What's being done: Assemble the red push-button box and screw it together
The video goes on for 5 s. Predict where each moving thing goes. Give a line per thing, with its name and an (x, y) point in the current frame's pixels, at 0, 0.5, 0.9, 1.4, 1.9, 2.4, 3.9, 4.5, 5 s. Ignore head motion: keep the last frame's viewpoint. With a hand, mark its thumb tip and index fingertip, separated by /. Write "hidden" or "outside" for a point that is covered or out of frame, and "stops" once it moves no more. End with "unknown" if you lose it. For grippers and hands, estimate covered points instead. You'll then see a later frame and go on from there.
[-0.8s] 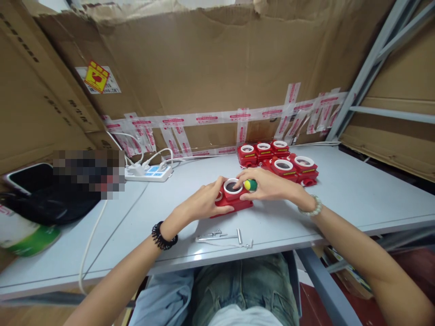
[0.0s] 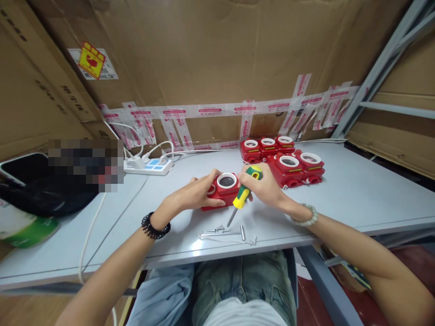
green and yellow screwdriver: (241, 197) (235, 203) (244, 196) (269, 161) (262, 156) (261, 157) (240, 152) stops
small silver screw: hidden (221, 230) (225, 224) (240, 180) (238, 170) (236, 173) hidden hidden hidden
right hand: (236, 177)/(243, 187) (229, 183)/(236, 192) (241, 172)/(249, 183) (274, 139)/(275, 153) (269, 139)/(272, 149) (267, 141)/(269, 151) (228, 130)/(230, 116) (230, 138)/(232, 129) (230, 137)/(230, 128)

